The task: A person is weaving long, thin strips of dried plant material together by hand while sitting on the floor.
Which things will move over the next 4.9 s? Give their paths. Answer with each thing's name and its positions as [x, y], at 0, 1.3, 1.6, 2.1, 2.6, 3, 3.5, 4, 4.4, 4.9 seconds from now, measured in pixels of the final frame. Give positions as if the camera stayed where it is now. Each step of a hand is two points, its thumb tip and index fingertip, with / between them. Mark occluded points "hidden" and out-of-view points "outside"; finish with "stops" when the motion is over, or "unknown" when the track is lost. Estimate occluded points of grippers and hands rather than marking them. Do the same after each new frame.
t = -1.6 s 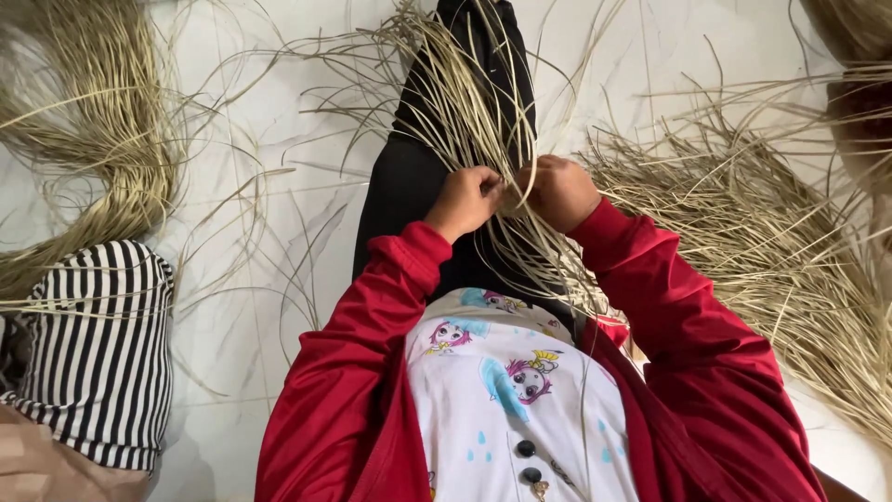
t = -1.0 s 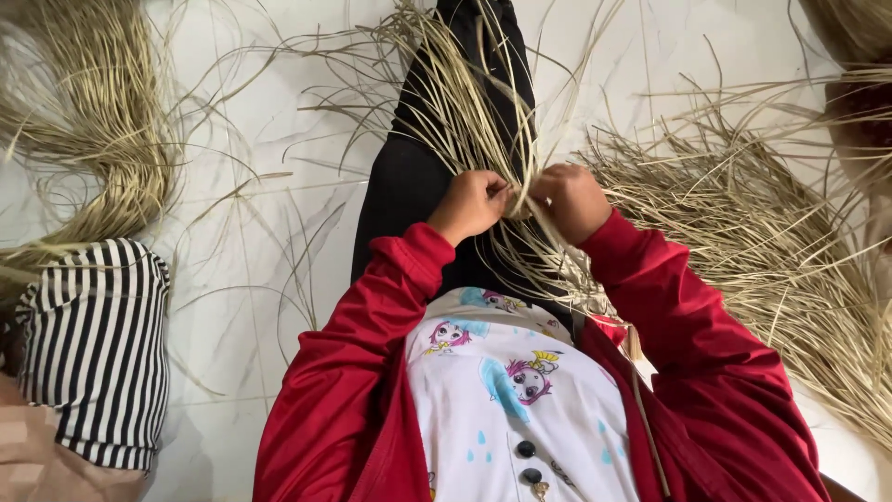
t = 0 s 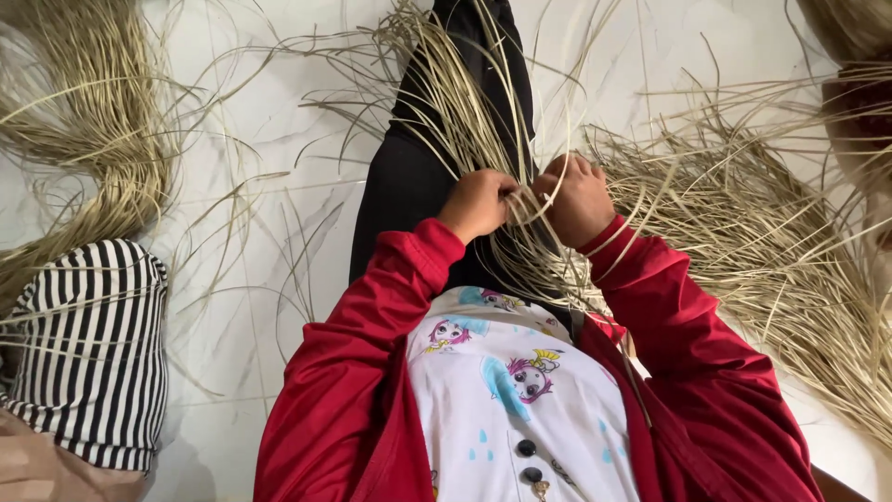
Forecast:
partly woven bundle of dried strips: [524, 206] [526, 220] [523, 217] [492, 212] [496, 215] stops
single dried plant strip: hidden hidden hidden hidden hidden hidden [628, 106] [523, 186] [538, 195] [572, 162]
left hand: [518, 201]/[519, 197] [443, 85]/[440, 100] [519, 143]/[493, 170] [485, 191]/[466, 212] [483, 185]/[466, 206] [461, 179]/[457, 177] [461, 178]/[468, 173] [517, 183]/[523, 204] [533, 205]/[517, 237] [546, 229]/[549, 260]
right hand: [535, 198]/[537, 194] [600, 339]/[599, 342] [659, 268]/[666, 266] [576, 269]/[572, 278] [677, 243]/[685, 257] [627, 137]/[627, 131] [629, 107]/[629, 105] [528, 196]/[526, 190] [552, 188]/[540, 188] [607, 128]/[593, 129]

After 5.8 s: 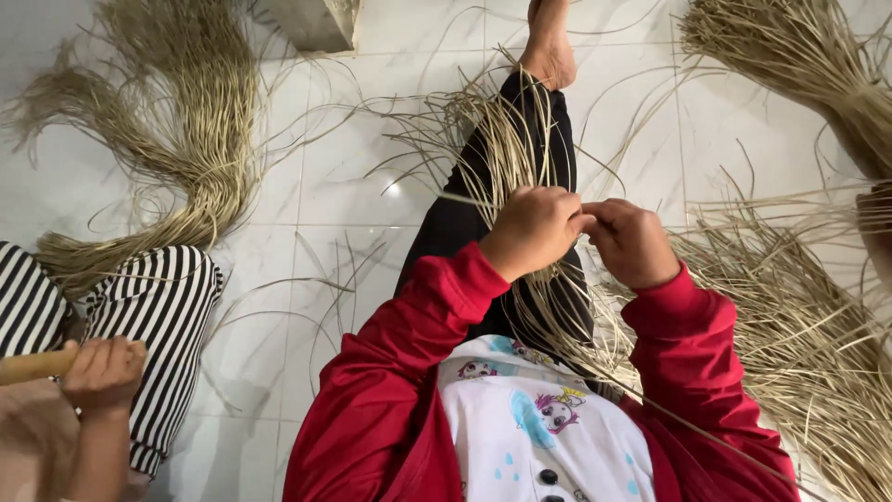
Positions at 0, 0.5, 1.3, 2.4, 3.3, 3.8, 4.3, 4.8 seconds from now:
single dried plant strip: [481, 204] [579, 220] [557, 165] hidden [512, 204] [538, 210] [584, 247] [526, 237]
left hand: [594, 216]/[573, 217] [593, 218]/[562, 237] [311, 113]/[330, 102] [479, 168]/[482, 160] [378, 129]/[368, 126] [362, 125]/[365, 118] [560, 244]/[569, 252] [521, 242]/[519, 242]
right hand: [587, 221]/[580, 217] [583, 216]/[578, 224] [703, 190]/[711, 192] [826, 143]/[811, 148] [658, 286]/[652, 286] [741, 303]/[743, 312] [579, 217]/[573, 212] [538, 250]/[538, 246]

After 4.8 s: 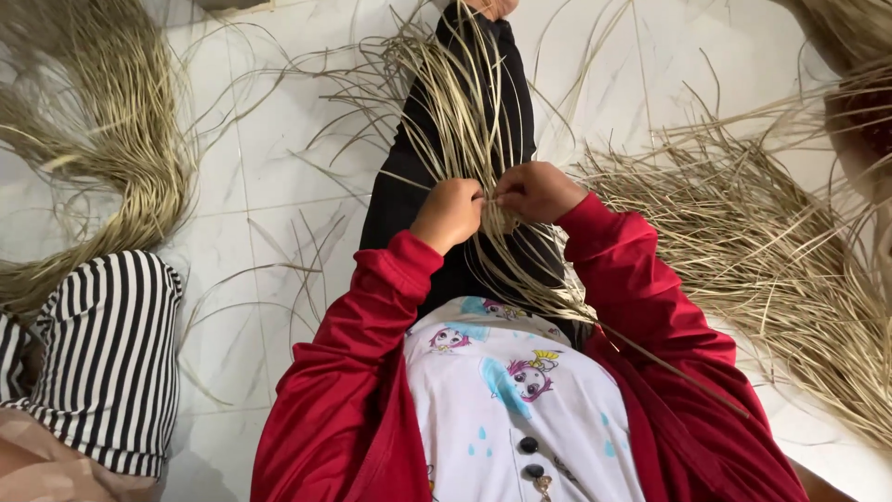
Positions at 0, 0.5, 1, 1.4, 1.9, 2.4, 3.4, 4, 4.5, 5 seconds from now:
single dried plant strip: [486, 197] [485, 195] [484, 205] [492, 229] [486, 265] [494, 264] [474, 258] [468, 259] hidden hidden
left hand: [482, 202]/[481, 202] [481, 204]/[481, 203] [483, 206]/[484, 206] [483, 206]/[486, 204] [488, 202]/[488, 205] [490, 200]/[492, 198] [497, 205]/[500, 205] [505, 198]/[504, 197] [506, 165]/[487, 185] [428, 118]/[407, 89]
right hand: [501, 209]/[501, 204] [493, 199]/[494, 189] [494, 211]/[494, 209] [507, 214]/[507, 206] [495, 200]/[495, 201] [504, 194]/[498, 197] [517, 208]/[513, 205] [517, 221]/[519, 222] [484, 292]/[495, 286] [664, 362]/[677, 362]

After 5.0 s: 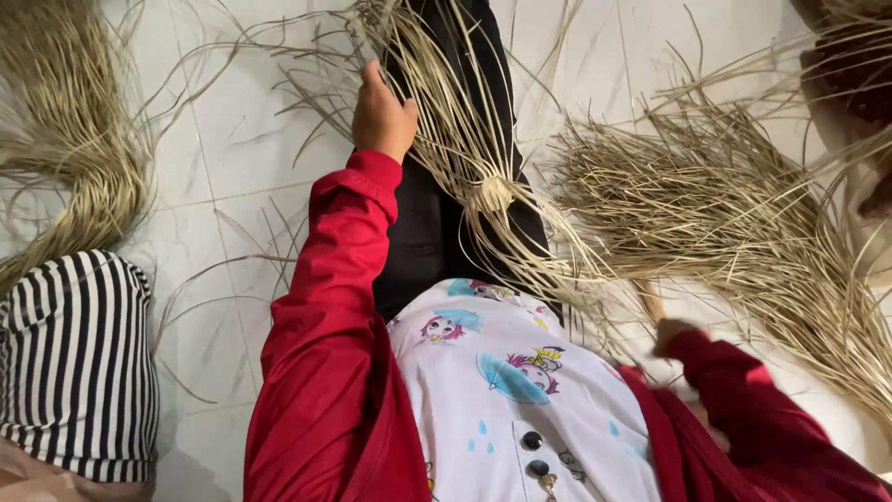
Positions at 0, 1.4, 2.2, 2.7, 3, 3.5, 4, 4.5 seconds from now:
single dried plant strip: hidden hidden [515, 12] [450, 130] [454, 156] [460, 108] [422, 96] [473, 123]
left hand: [405, 101]/[380, 70] [401, 92]/[379, 81] [420, 81]/[405, 77] [457, 140]/[449, 153] [457, 160]/[441, 178] [408, 139]/[411, 171] [293, 94]/[291, 62] [454, 110]/[456, 135]
right hand: [649, 335]/[662, 335] [580, 113]/[578, 108] [527, 4]/[525, 14] [461, 131]/[446, 132] [466, 159]/[463, 163] [502, 73]/[500, 71] [538, 58]/[532, 65] [493, 100]/[485, 98]

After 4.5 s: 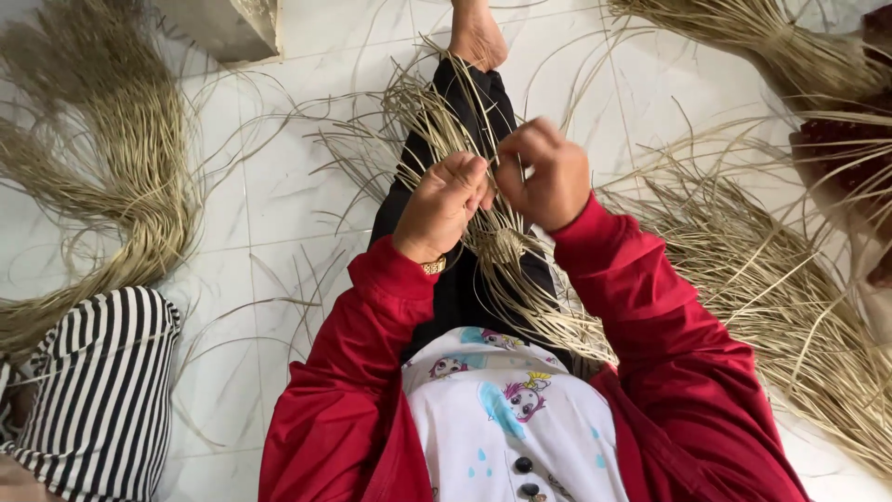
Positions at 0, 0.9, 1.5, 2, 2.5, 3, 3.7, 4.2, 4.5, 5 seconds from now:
single dried plant strip: [492, 174] [499, 152] [464, 219] [442, 219] [429, 141] [499, 212] [492, 215] [489, 222] [489, 226] [509, 224]
left hand: [476, 163]/[477, 184] [498, 171]/[498, 178] [372, 150]/[380, 147] [276, 156]/[278, 148] [297, 133]/[298, 120] [502, 214]/[490, 209] [485, 229]/[484, 228] [485, 226]/[486, 226] [485, 224]/[486, 226] [493, 228]/[491, 228]
right hand: [510, 157]/[503, 154] [506, 166]/[493, 156] [533, 264]/[530, 270] [617, 286]/[610, 287] [794, 157]/[790, 172] [507, 222]/[505, 217] [494, 221]/[501, 213] [497, 242]/[487, 235] [494, 225]/[494, 222] [505, 216]/[501, 214]

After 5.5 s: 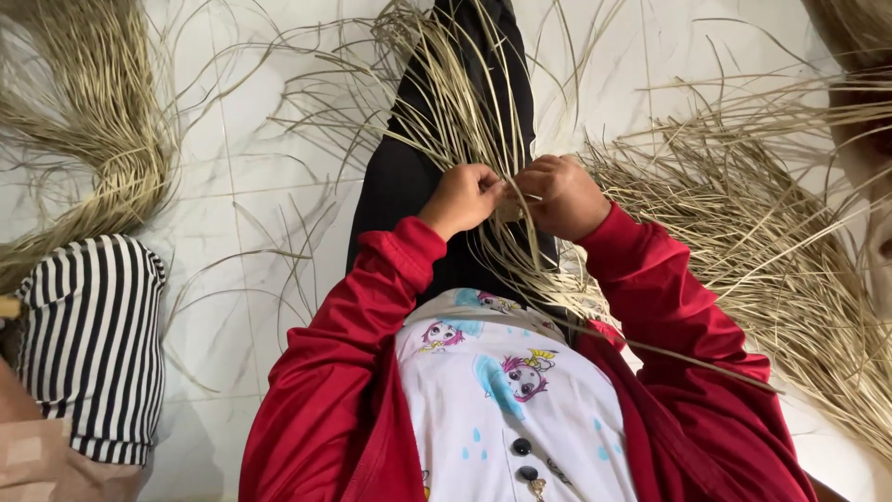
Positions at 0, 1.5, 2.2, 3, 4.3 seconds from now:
single dried plant strip: hidden hidden hidden [552, 71] [389, 82]
left hand: [499, 186]/[499, 191] [407, 110]/[399, 101] [412, 107]/[386, 83] [489, 98]/[488, 69] [122, 79]/[149, 72]
right hand: [519, 196]/[517, 191] [655, 382]/[671, 360] [621, 146]/[617, 140] [570, 80]/[566, 77] [612, 98]/[605, 100]

